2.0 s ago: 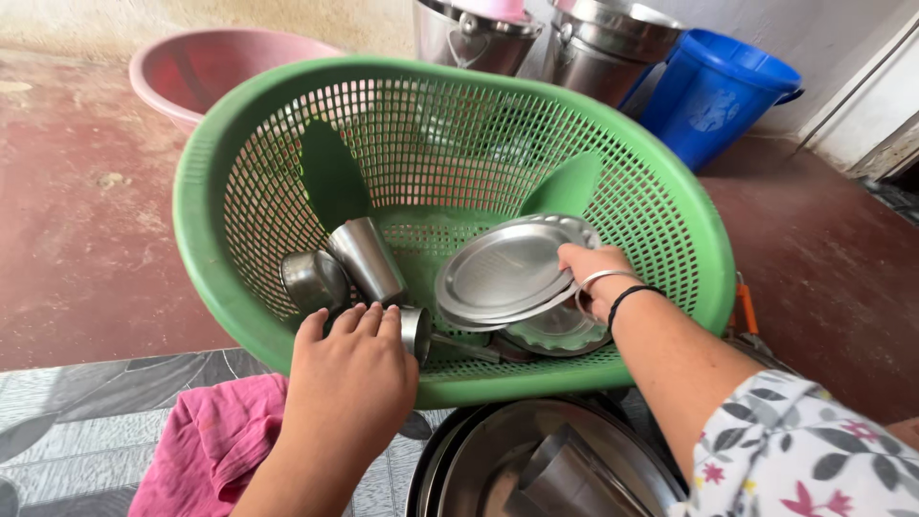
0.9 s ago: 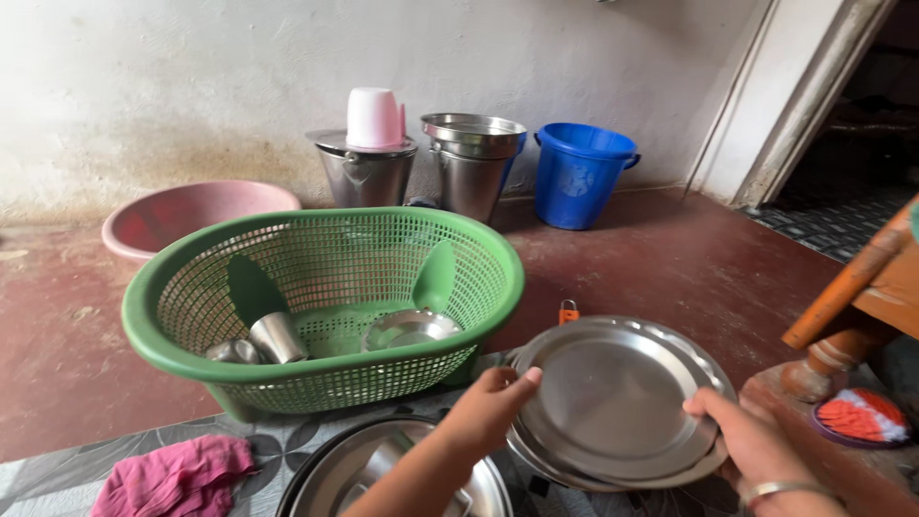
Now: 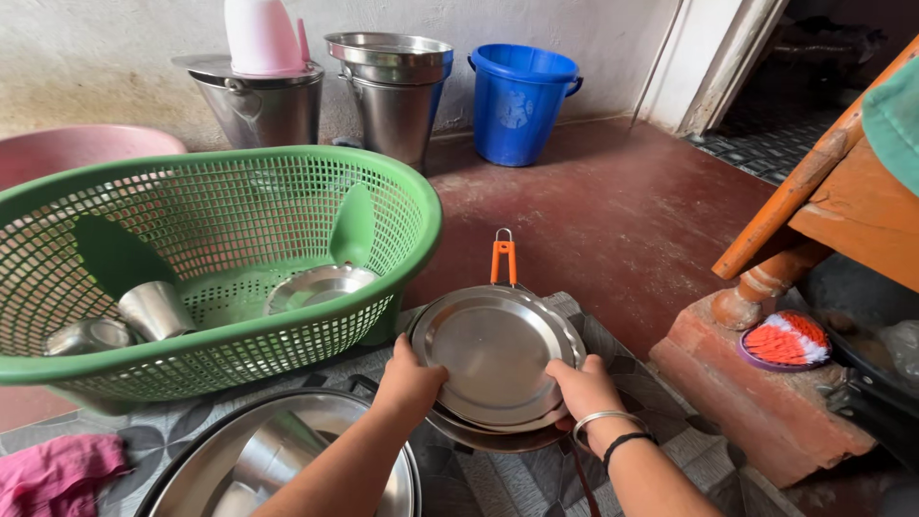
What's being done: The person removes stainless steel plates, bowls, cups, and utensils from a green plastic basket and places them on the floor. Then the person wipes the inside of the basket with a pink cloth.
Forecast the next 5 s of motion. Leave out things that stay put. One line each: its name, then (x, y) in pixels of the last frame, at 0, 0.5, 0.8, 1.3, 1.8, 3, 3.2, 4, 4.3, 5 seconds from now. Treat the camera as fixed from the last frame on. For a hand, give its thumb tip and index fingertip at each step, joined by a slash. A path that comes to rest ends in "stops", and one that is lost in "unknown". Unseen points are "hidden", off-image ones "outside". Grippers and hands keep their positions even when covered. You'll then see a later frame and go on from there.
stack of small steel plates: (495, 355) (496, 356) (464, 308) stops
green plastic basket: (201, 273) (201, 273) (201, 273) (201, 273) (218, 252) (197, 273) (198, 274) (191, 273) (189, 267) (188, 263)
small steel bowl: (89, 337) (89, 337) (89, 337) (89, 337) (89, 337) (89, 337) (83, 346) hidden hidden (59, 313)
left hand: (441, 374)/(400, 333) (446, 358)/(391, 324) (436, 347)/(397, 305) (131, 323)/(126, 292) (1, 322)/(19, 289) (4, 363)/(16, 371) (4, 360)/(10, 365) outside/(5, 373) (1, 363)/(2, 371) (68, 346)/(38, 329)
right hand: (550, 366)/(566, 370) (575, 340)/(614, 342) (523, 309)/(575, 279) (221, 266)/(258, 212) (132, 311)/(121, 242) (133, 358)/(82, 307) (113, 380)/(73, 335) (219, 383)/(202, 363) (214, 373)/(214, 352) (125, 266)/(135, 272)

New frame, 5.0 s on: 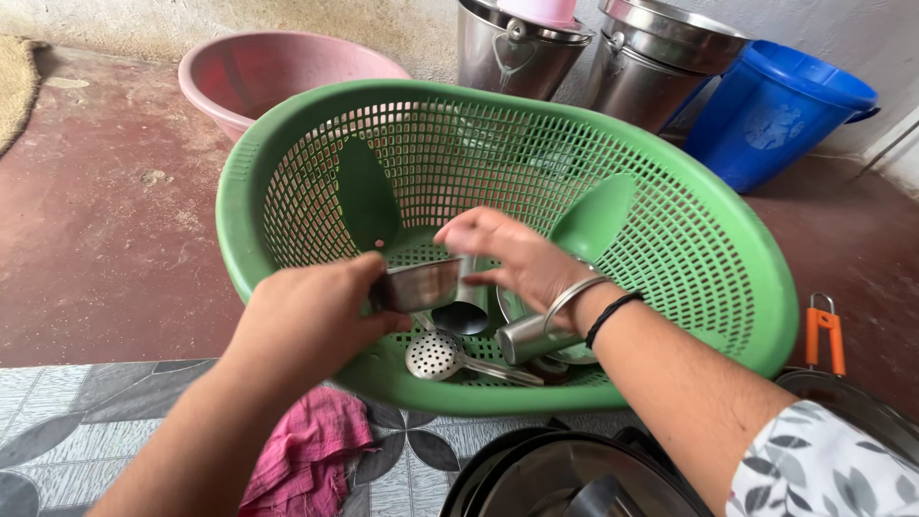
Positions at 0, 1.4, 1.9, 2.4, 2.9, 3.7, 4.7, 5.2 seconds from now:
green plastic basket: (500, 251) (493, 263) (496, 265) (501, 250) (481, 239) stops
small steel bowl: (421, 284) (389, 305) (395, 307) (400, 309) (406, 267) outside outside outside
small steel cup: (534, 339) hidden hidden hidden (820, 243) outside outside outside
wide steel bowl with scalloped rim: (553, 309) (553, 309) (548, 284) (550, 278) (784, 267) outside outside outside
left hand: (409, 324)/(376, 289) (393, 340)/(373, 329) (398, 339)/(373, 330) (394, 328)/(366, 323) (390, 280)/(372, 277) outside outside outside
right hand: (471, 242)/(460, 247) (538, 366)/(529, 322) (537, 313)/(534, 297) (583, 297)/(577, 281) (794, 266)/(782, 231) outside outside outside

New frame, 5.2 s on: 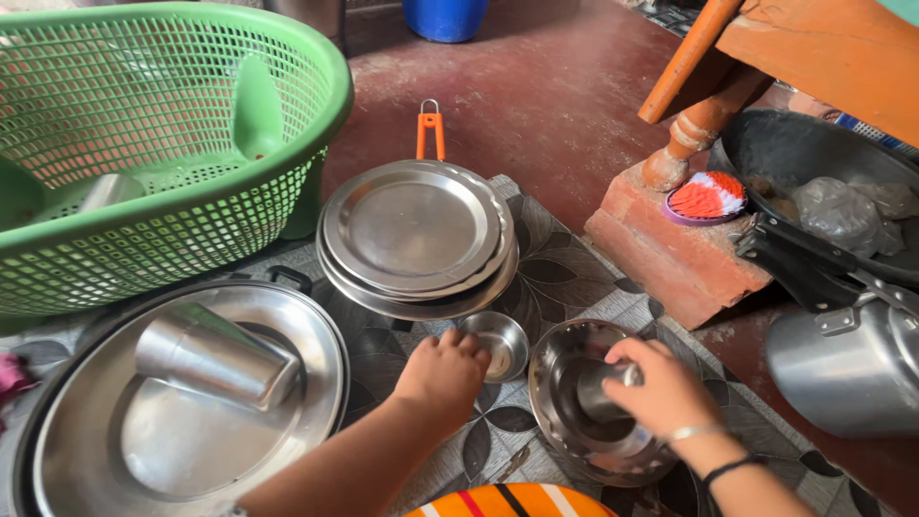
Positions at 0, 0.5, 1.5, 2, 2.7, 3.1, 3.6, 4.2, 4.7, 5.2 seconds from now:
green plastic basket: (151, 161) (151, 161) (147, 170) (154, 177) (109, 167) (109, 167) (109, 167) (109, 167) (109, 167) (123, 166)
tall steel tumbler: (111, 192) (111, 192) (123, 207) (143, 206) (194, 81) (547, 297) (556, 341) (565, 345) hidden hidden
left hand: (457, 391)/(478, 357) (363, 313)/(385, 273) outside outside (81, 269)/(54, 232) (383, 319)/(384, 275) (508, 373)/(514, 339) (463, 348)/(469, 318) (81, 221)/(13, 160) outside
right hand: (605, 385)/(608, 360) (567, 341)/(595, 282) (115, 223)/(143, 178) (120, 220)/(165, 217) (178, 96)/(240, 104) (554, 297)/(600, 288) (532, 370)/(593, 327) (544, 373)/(595, 317) (324, 225)/(380, 136) (71, 223)/(41, 162)

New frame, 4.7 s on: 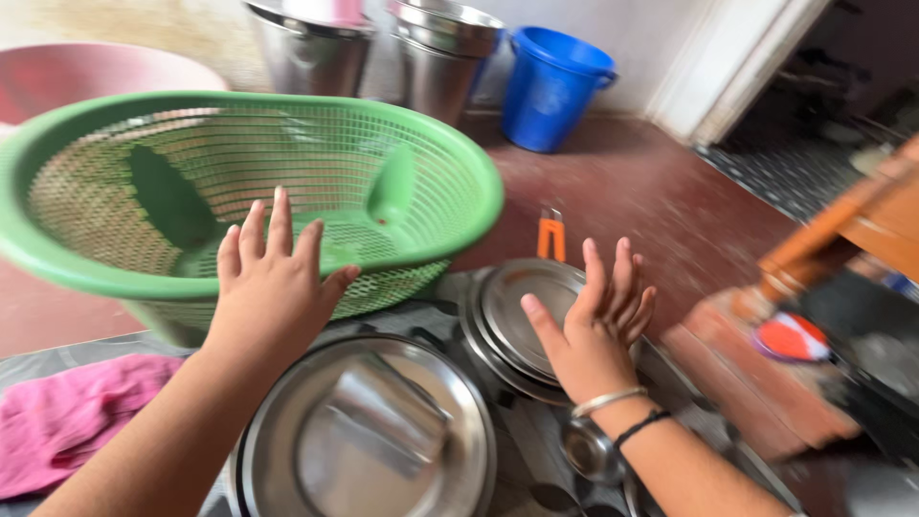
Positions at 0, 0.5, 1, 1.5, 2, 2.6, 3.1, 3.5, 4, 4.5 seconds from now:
green plastic basket: (251, 213) (291, 219) (294, 224) (277, 230) (274, 233) (273, 233) (272, 229) (269, 220) (259, 194) (307, 217)
maroon tea strainer: (275, 272) (275, 272) (342, 274) (381, 275) (333, 290) (275, 308) (287, 306) (294, 283) (380, 158) (706, 333)
steel skimmer and knife: (263, 304) (263, 304) (263, 304) (263, 304) (263, 304) (263, 304) (255, 304) (273, 280) (355, 188) (697, 339)
left hand: (352, 271)/(315, 219) (236, 328)/(234, 335) (250, 317)/(240, 335) (257, 319)/(241, 339) (265, 320)/(241, 344) (266, 320)/(245, 341) (265, 314)/(247, 332) (262, 305)/(245, 327) (258, 267)/(228, 280) (427, 319)/(417, 249)
right hand: (529, 303)/(593, 243) (298, 266)/(293, 216) (319, 326)/(319, 272) (375, 315)/(355, 278) (409, 302)/(412, 280) (286, 333)/(288, 290) (303, 323)/(296, 308) (311, 299)/(302, 277) (382, 162)/(397, 143) (677, 330)/(688, 308)

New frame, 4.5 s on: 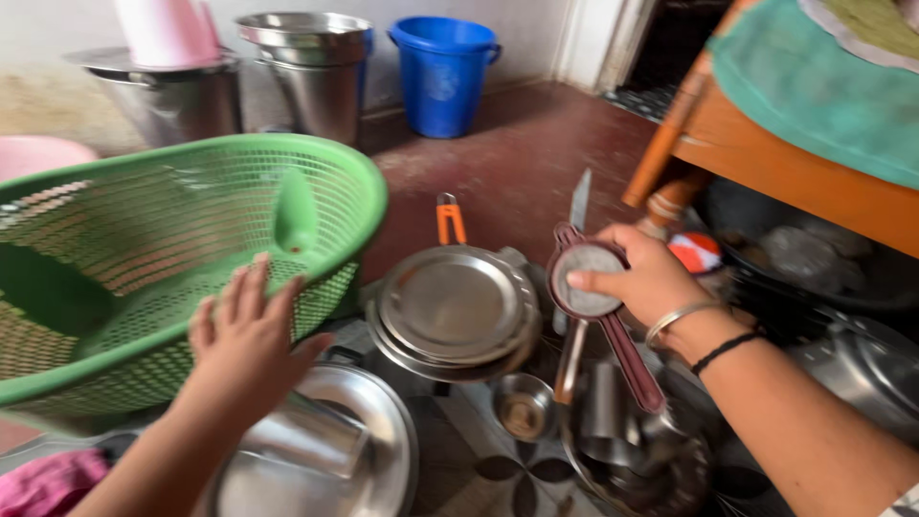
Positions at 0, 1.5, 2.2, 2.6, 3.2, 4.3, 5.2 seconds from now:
green plastic basket: (172, 280) (172, 280) (172, 280) (172, 280) (172, 280) (123, 280) (101, 279)
pink cloth: (50, 485) (50, 485) (50, 485) (84, 513) outside (178, 284) (283, 335)
maroon tea strainer: (590, 281) (534, 390) (534, 390) hidden hidden hidden hidden
steel skimmer and knife: (573, 294) (535, 433) hidden hidden hidden hidden hidden
left hand: (326, 341)/(296, 272) (513, 427)/(507, 383) (104, 489)/(104, 468) outside/(58, 504) outside outside outside
right hand: (574, 281)/(582, 255) (559, 333)/(576, 319) (102, 472)/(102, 451) (97, 487)/(99, 473) outside (114, 291)/(127, 309) (267, 370)/(265, 370)

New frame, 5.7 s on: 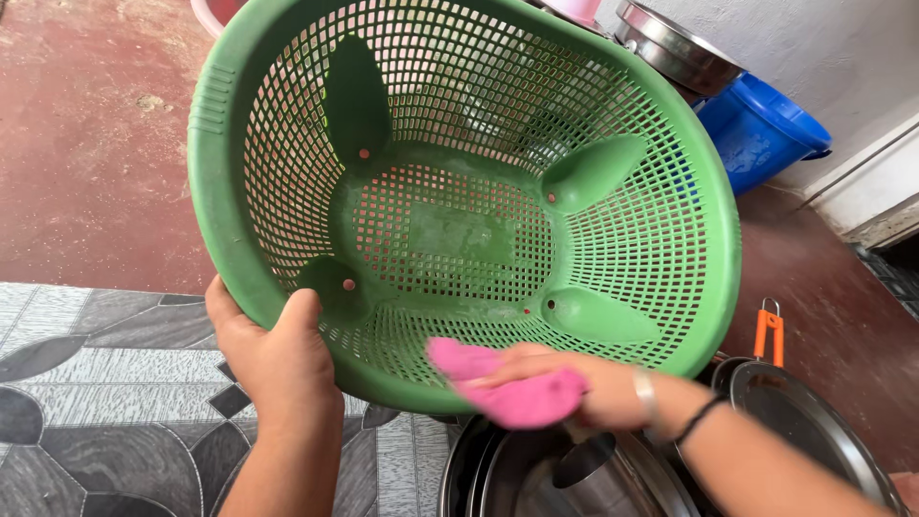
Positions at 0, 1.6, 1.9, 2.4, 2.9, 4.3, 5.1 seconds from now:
green plastic basket: (462, 208) (482, 222) (496, 231) (480, 214) (458, 214) (502, 213) (481, 202)
pink cloth: (510, 385) (388, 328) (343, 333) (408, 303) (297, 268) (232, 106) (162, 126)
left hand: (306, 296)/(244, 255) (287, 311)/(230, 284) (251, 273)/(235, 262) (286, 283)/(207, 202) (282, 247)/(223, 193) (267, 246)/(219, 175) (269, 247)/(222, 169)
right hand: (542, 413)/(486, 390) (376, 352)/(364, 341) (336, 333)/(321, 344) (422, 300)/(405, 296) (297, 258)/(268, 259) (323, 234)/(232, 193) (310, 211)/(190, 197)

